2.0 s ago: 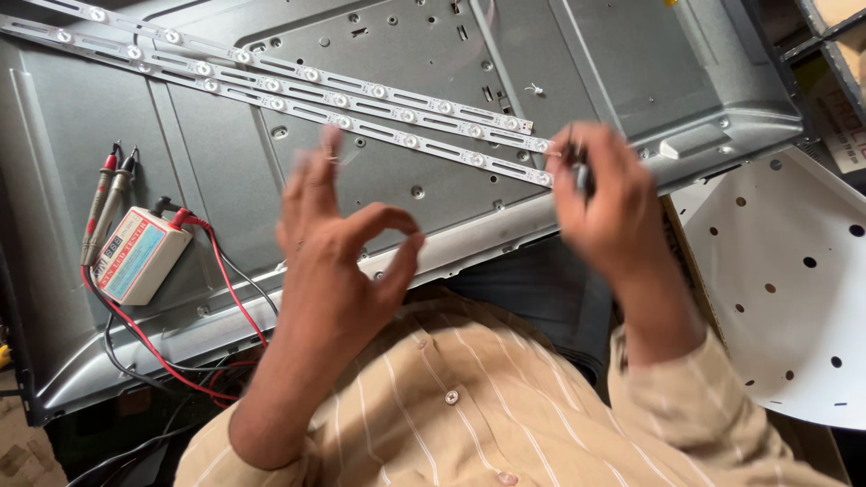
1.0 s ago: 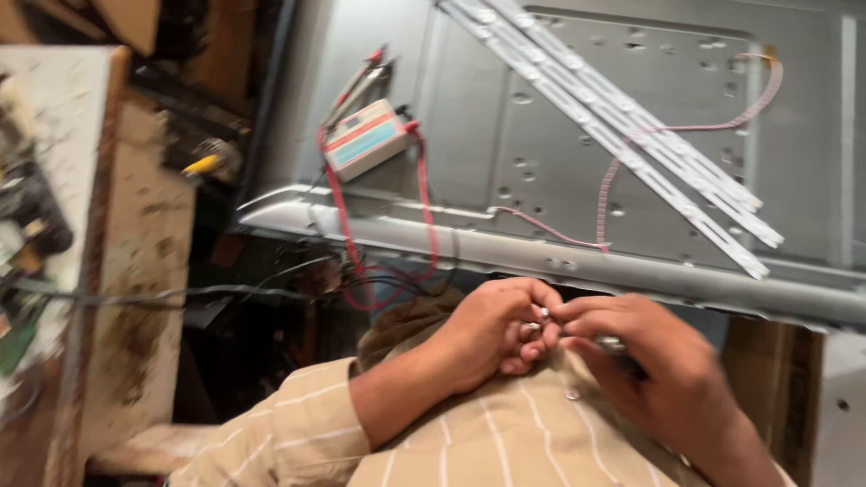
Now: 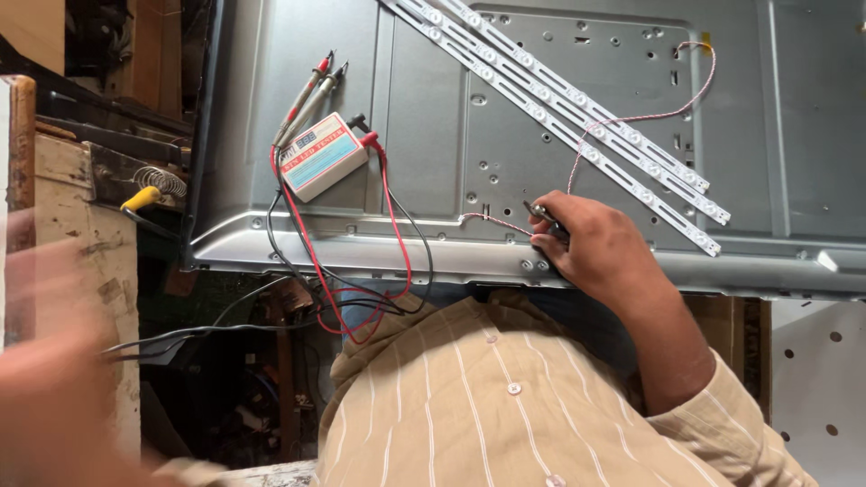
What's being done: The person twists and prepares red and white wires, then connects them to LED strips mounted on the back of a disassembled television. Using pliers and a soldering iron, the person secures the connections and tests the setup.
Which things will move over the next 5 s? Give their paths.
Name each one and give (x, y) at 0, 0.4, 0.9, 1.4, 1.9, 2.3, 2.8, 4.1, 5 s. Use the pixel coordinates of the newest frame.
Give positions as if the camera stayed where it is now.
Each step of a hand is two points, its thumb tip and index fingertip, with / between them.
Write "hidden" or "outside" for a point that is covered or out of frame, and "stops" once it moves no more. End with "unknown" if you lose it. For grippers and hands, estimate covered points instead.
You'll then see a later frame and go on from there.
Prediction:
red and white twisted wire: (585, 138) (585, 140) (658, 184) (678, 272) (644, 271) (607, 284) (609, 306) (611, 301) (608, 296)
blue-handled cutting pliers: (548, 223) (543, 224) (629, 302) (675, 464) outside outside outside outside outside
left hand: (151, 241)/(147, 217) (464, 220)/(470, 198) (482, 279)/(498, 257) (516, 363)/(535, 350) (591, 474)/(617, 463) (582, 468)/(582, 449) (589, 476)/(632, 462) outside/(675, 484) (591, 359)/(607, 349)
right hand: (535, 239)/(540, 214) (540, 240)/(539, 213) (587, 293)/(607, 279) (640, 412)/(652, 397) (627, 436)/(659, 434) outside (653, 478)/outside (685, 467)/(692, 445) outside

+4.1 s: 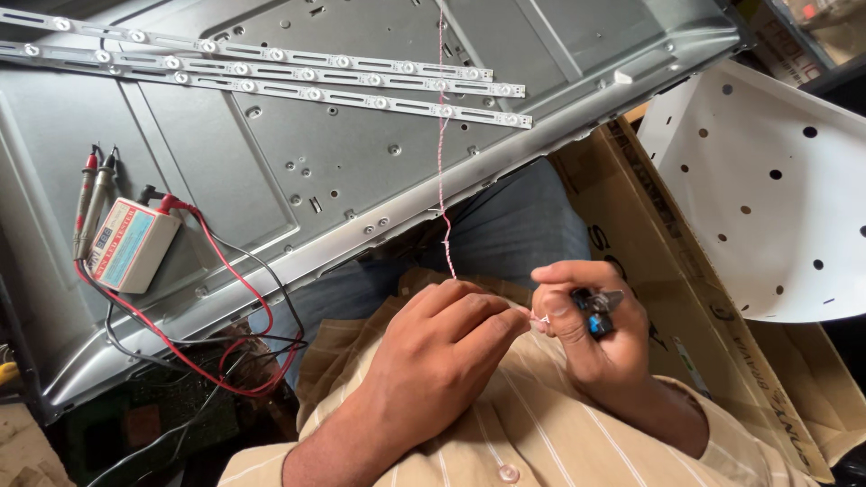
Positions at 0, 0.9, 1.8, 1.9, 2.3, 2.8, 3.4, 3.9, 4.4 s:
red and white twisted wire: (442, 200) (432, 190) (430, 209) (428, 212) (424, 213) (442, 200) (443, 202) (445, 206) (431, 207)
blue-handled cutting pliers: (595, 308) (552, 362) (564, 308) (561, 302) (571, 282) (580, 306) (538, 282) (543, 283) (555, 282)
left hand: (509, 340)/(523, 318) (436, 258)/(438, 241) (432, 265)/(420, 244) (430, 268)/(419, 248) (419, 278)/(429, 257) (451, 276)/(451, 260) (452, 275)/(453, 259) (442, 270)/(447, 257) (427, 275)/(433, 258)
right hand: (552, 299)/(550, 278) (503, 393)/(499, 374) (544, 311)/(544, 306) (543, 303)/(542, 302) (544, 278)/(543, 301) (533, 324)/(533, 300) (499, 284)/(511, 271) (508, 279)/(509, 278) (518, 282)/(524, 272)

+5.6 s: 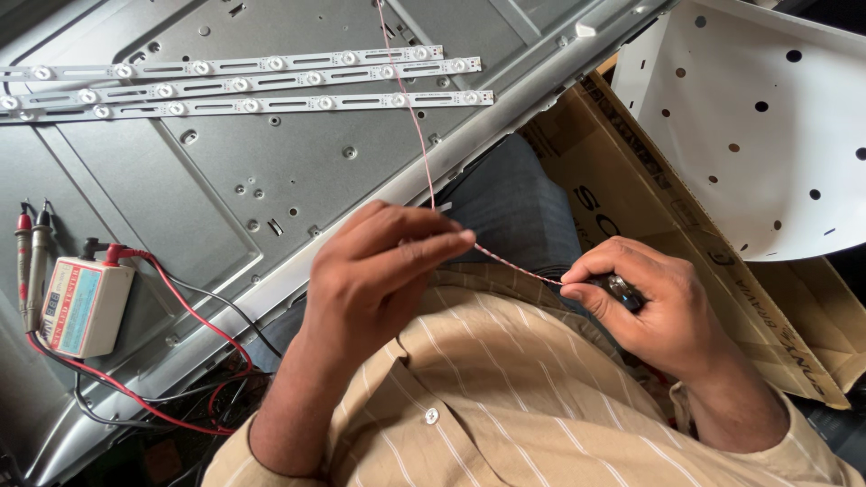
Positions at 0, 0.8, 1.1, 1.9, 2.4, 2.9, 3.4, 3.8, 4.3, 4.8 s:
red and white twisted wire: (430, 187) (438, 195) (426, 204) (429, 210) (426, 210) (445, 206) (439, 201) (438, 197) (428, 188) (412, 190)
blue-handled cutting pliers: (620, 289) (614, 330) (619, 299) (597, 284) (607, 278) (615, 289) (585, 241) (550, 254) (564, 258) (555, 262)
left hand: (444, 255)/(472, 230) (428, 256)/(433, 231) (422, 298)/(423, 284) (431, 317)/(429, 311) (434, 307)/(433, 298) (467, 294)/(470, 284) (470, 286)/(470, 275) (471, 293)/(474, 281) (467, 277)/(467, 264) (446, 272)/(456, 243)
right hand: (568, 291)/(576, 279) (555, 336)/(565, 318) (561, 302)/(573, 292) (562, 285)/(551, 293) (570, 282)/(569, 279) (593, 291)/(588, 297) (549, 255)/(547, 223) (496, 254)/(493, 238) (516, 243)/(521, 240) (530, 249)/(529, 250)

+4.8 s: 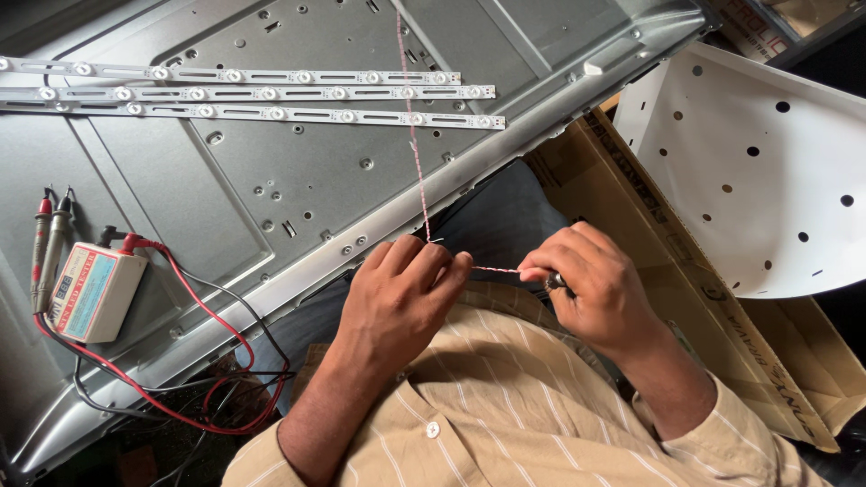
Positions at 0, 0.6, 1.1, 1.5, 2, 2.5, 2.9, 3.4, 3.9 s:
red and white twisted wire: (424, 203) (442, 205) (435, 218) (430, 221) (457, 227) (426, 219) (427, 222) (429, 235) (448, 242)
blue-handled cutting pliers: (556, 281) (553, 299) (548, 317) (564, 308) (549, 349) (559, 308) (593, 290) (564, 350) (566, 347)
left hand: (451, 283)/(463, 256) (462, 282)/(472, 243) (418, 333)/(424, 324) (403, 326)/(411, 313) (460, 308)/(455, 293) (461, 292)/(454, 289) (436, 302)/(446, 306) (459, 336)/(422, 263) (451, 325)/(450, 304)
right hand: (533, 268)/(532, 268) (504, 307)/(498, 288) (503, 337)/(496, 319) (519, 315)/(516, 304) (509, 360)/(513, 354) (515, 312)/(519, 307) (545, 282)/(554, 275) (513, 356)/(520, 342) (513, 359)/(518, 346)

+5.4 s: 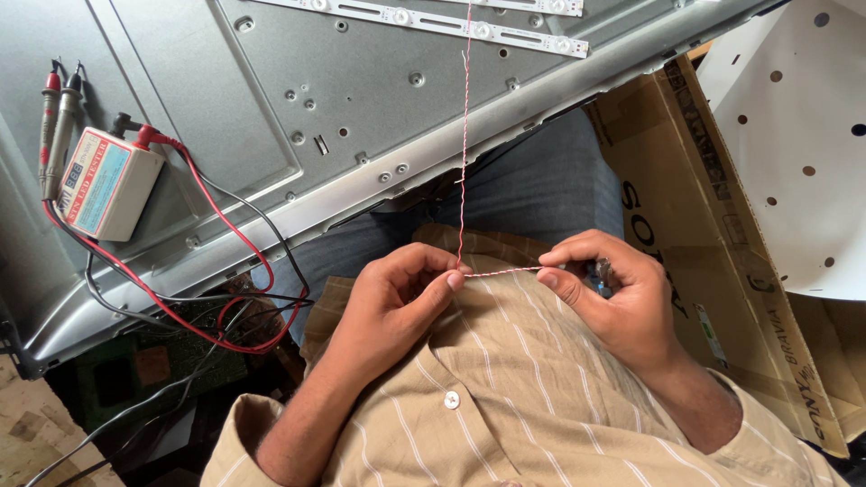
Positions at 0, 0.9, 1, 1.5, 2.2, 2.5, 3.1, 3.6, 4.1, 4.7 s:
red and white twisted wire: (463, 176) (461, 178) (463, 178) (469, 177) (464, 180) (460, 181) (447, 179) (480, 183) (489, 198) (496, 208)
blue-handled cutting pliers: (601, 277) (585, 293) (568, 300) (551, 295) (567, 292) (567, 294) (587, 309) (589, 316) (583, 378) (611, 369)
left hand: (460, 280)/(464, 273) (477, 286)/(472, 288) (479, 289)/(469, 292) (492, 306)/(494, 282) (491, 298)/(478, 295) (493, 303)/(496, 280) (480, 305)/(471, 295) (489, 328)/(479, 313) (476, 414)/(466, 400) (485, 414)/(471, 408)
right hand: (544, 277)/(547, 266) (521, 309)/(525, 257) (504, 325)/(513, 266) (507, 290)/(514, 288) (511, 291)/(524, 282) (521, 284)/(527, 291) (515, 300)/(532, 290) (545, 306)/(551, 322) (526, 398)/(536, 376) (548, 356)/(561, 344)

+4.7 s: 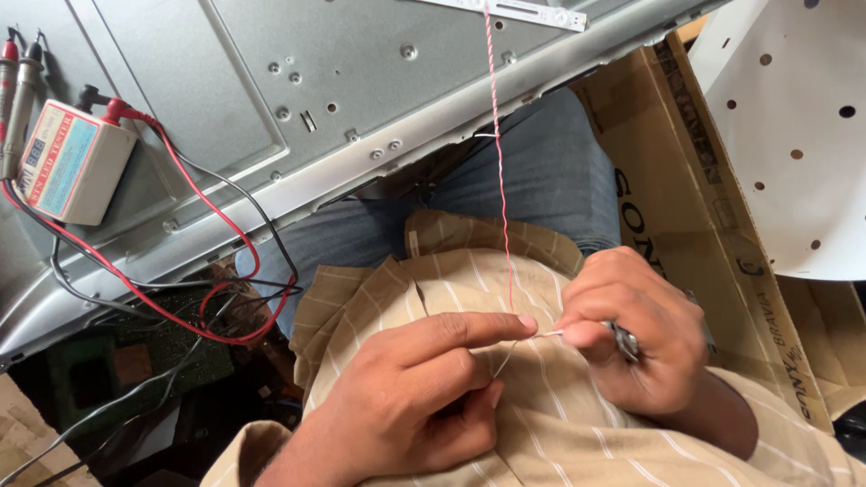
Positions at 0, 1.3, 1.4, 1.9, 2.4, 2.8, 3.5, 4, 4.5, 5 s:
red and white twisted wire: (501, 176) (510, 188) (506, 187) (515, 195) (513, 199) (529, 185) (527, 145) (510, 65) (488, 20) (374, 6)
blue-handled cutting pliers: (624, 341) (627, 363) (611, 355) (624, 380) (614, 416) (609, 373) (613, 320) (577, 335) (550, 259) outside
left hand: (493, 392)/(478, 385) (470, 407)/(452, 408) (466, 412)/(453, 410) (461, 422)/(453, 417) (461, 426)/(453, 418) (466, 437)/(468, 416) (474, 389)/(479, 353) (507, 96)/(516, 80) outside outside
right hand: (558, 330)/(570, 318) (568, 345)/(589, 328) (558, 340)/(578, 320) (549, 383)/(555, 360) (555, 389)/(560, 359) (551, 375)/(565, 364) (551, 322)/(555, 313) (526, 338)/(533, 329) (509, 283)/(514, 270) outside

